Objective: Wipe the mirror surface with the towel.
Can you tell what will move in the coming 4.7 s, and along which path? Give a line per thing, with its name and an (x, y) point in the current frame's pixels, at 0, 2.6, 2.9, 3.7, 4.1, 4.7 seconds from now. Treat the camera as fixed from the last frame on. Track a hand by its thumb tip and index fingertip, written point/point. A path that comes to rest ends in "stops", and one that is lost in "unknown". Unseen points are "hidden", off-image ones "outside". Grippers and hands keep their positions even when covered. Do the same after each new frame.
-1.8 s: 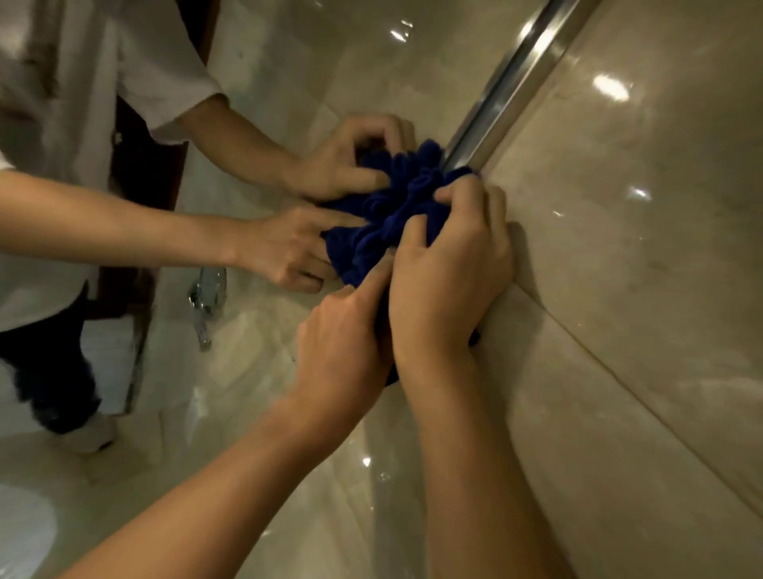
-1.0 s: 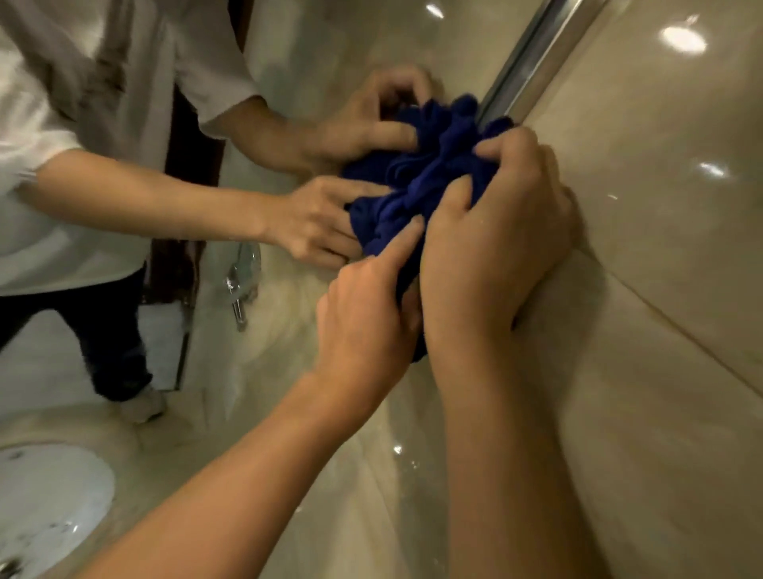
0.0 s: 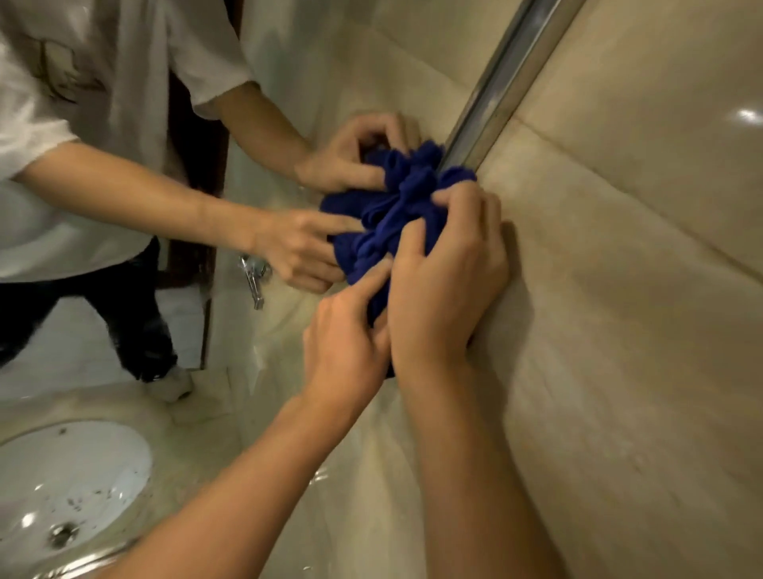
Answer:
dark blue towel: (411, 251) (324, 391) (325, 390) (301, 432) (307, 423) (278, 477)
left hand: (399, 299)/(402, 257) (320, 403)/(325, 374) (323, 400)/(330, 370) (297, 433)/(298, 418) (299, 439)/(301, 433) (275, 474)/(275, 461)
right hand: (422, 222)/(437, 207) (348, 372)/(350, 347) (343, 376)/(345, 358) (317, 413)/(320, 397) (312, 392)/(315, 385) (284, 456)/(282, 441)

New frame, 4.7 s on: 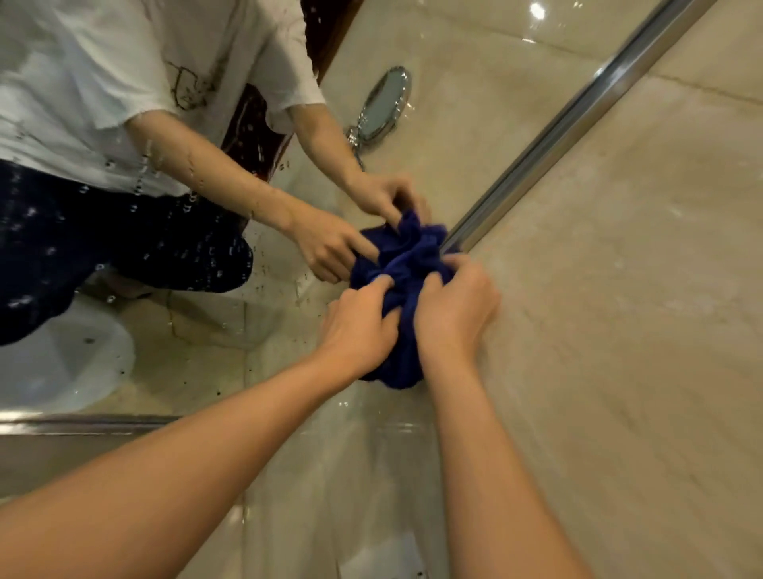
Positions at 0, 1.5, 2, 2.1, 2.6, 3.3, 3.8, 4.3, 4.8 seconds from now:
dark blue towel: (408, 310) (398, 310) (316, 403) (296, 429) (332, 383) (272, 453) (253, 469) (135, 524) outside
left hand: (402, 307)/(400, 294) (391, 317)/(394, 292) (323, 399)/(323, 397) (306, 426)/(308, 428) (324, 409)/(314, 418) (268, 453)/(270, 432) (243, 465)/(251, 437) (89, 518)/(116, 486) outside
right hand: (442, 264)/(438, 248) (440, 270)/(444, 258) (344, 376)/(347, 366) (326, 402)/(327, 392) (341, 362)/(347, 358) (295, 422)/(300, 412) (282, 436)/(287, 426) (174, 494)/(183, 490) (37, 530)/(51, 527)

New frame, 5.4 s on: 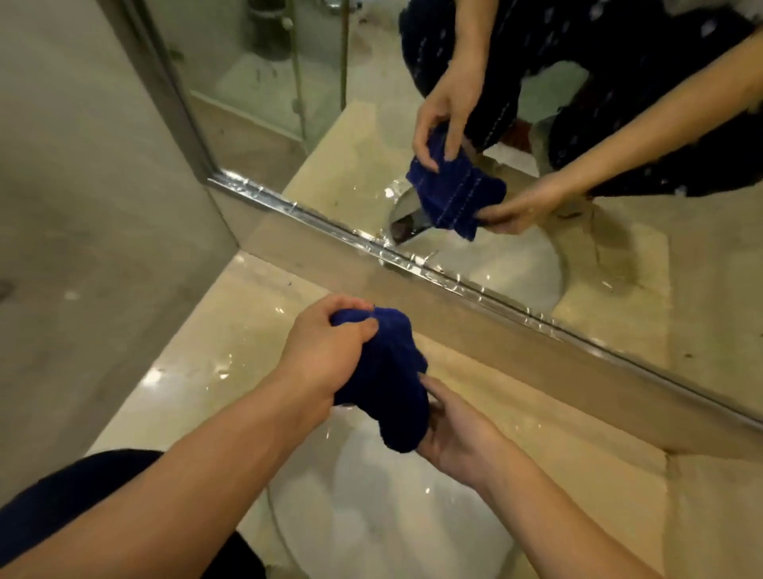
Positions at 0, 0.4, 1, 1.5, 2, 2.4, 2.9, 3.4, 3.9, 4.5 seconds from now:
dark blue towel: (381, 370) (289, 339) (217, 282) (146, 261) (175, 193) (177, 188) (59, 31) outside (84, 39) (78, 32)
left hand: (374, 322)/(378, 306) (242, 282)/(235, 259) (171, 230)/(161, 216) (120, 248)/(108, 217) (171, 189)/(169, 166) (167, 175)/(171, 156) outside outside (68, 37)/(62, 22) (92, 70)/(47, 45)
right hand: (406, 381)/(391, 386) (325, 336)/(328, 340) (244, 244)/(242, 252) (152, 220)/(168, 207) (159, 171)/(178, 154) (168, 161)/(178, 150) outside outside outside outside

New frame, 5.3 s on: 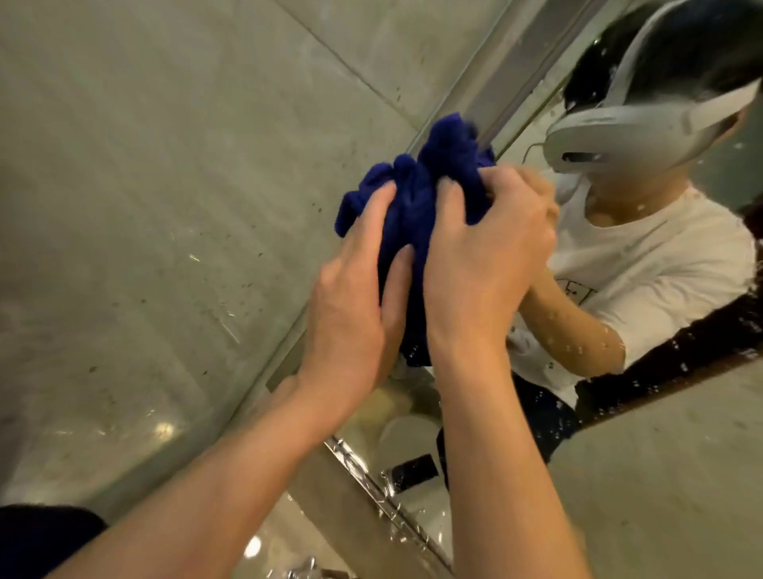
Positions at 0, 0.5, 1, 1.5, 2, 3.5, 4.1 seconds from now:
dark blue towel: (414, 227) (335, 318) (460, 173) (563, 62) (357, 289) outside (622, 7)
left hand: (406, 243)/(390, 179) (333, 334)/(324, 291) (457, 185)/(442, 122) (555, 19)/outside (345, 310)/(347, 258) outside outside
right hand: (456, 169)/(455, 173) (365, 284)/(366, 294) (494, 119)/(506, 126) outside (374, 250)/(382, 260) unknown

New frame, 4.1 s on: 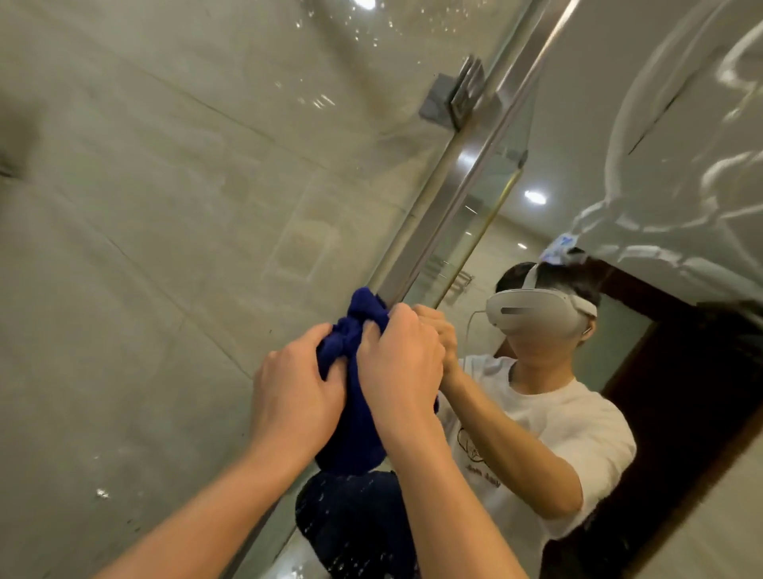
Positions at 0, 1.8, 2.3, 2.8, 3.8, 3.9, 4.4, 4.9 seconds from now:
dark blue towel: (353, 382) (540, 57) outside outside outside outside outside outside
left hand: (344, 349)/(350, 333) (528, 49)/(515, 20) outside outside outside outside outside outside

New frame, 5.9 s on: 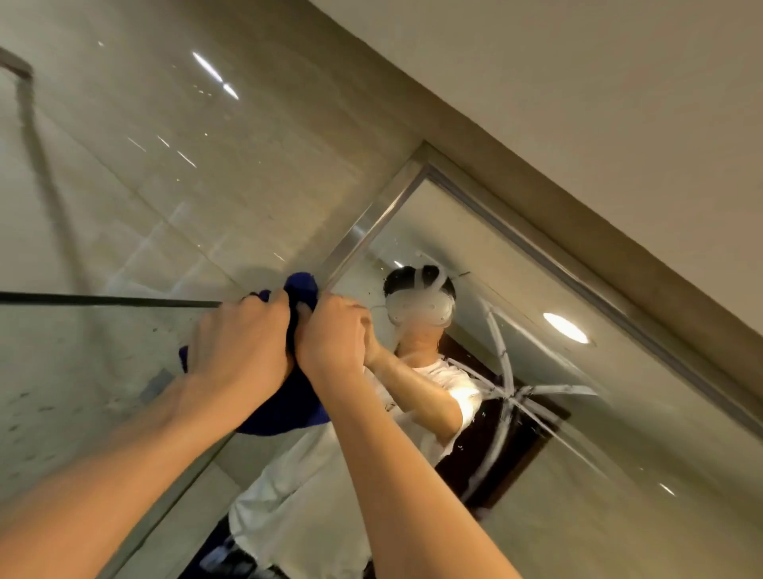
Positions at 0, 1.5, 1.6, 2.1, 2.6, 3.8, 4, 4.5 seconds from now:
dark blue towel: (284, 358) (442, 259) (445, 258) (437, 262) (438, 259) (479, 282) (455, 259) (603, 376)
left hand: (283, 310)/(276, 301) (410, 207)/(417, 188) (406, 209)/(411, 194) (461, 223)/(424, 190) (446, 228)/(424, 223) (476, 262)/(481, 230) (458, 239)/(457, 212) (617, 360)/(613, 347)
right hand: (305, 300)/(321, 308) (498, 251)/(514, 233) (496, 251)/(511, 225) (502, 263)/(508, 234) (468, 265)/(486, 246) (499, 270)/(521, 252) (482, 246)/(487, 243) (651, 368)/(646, 369)

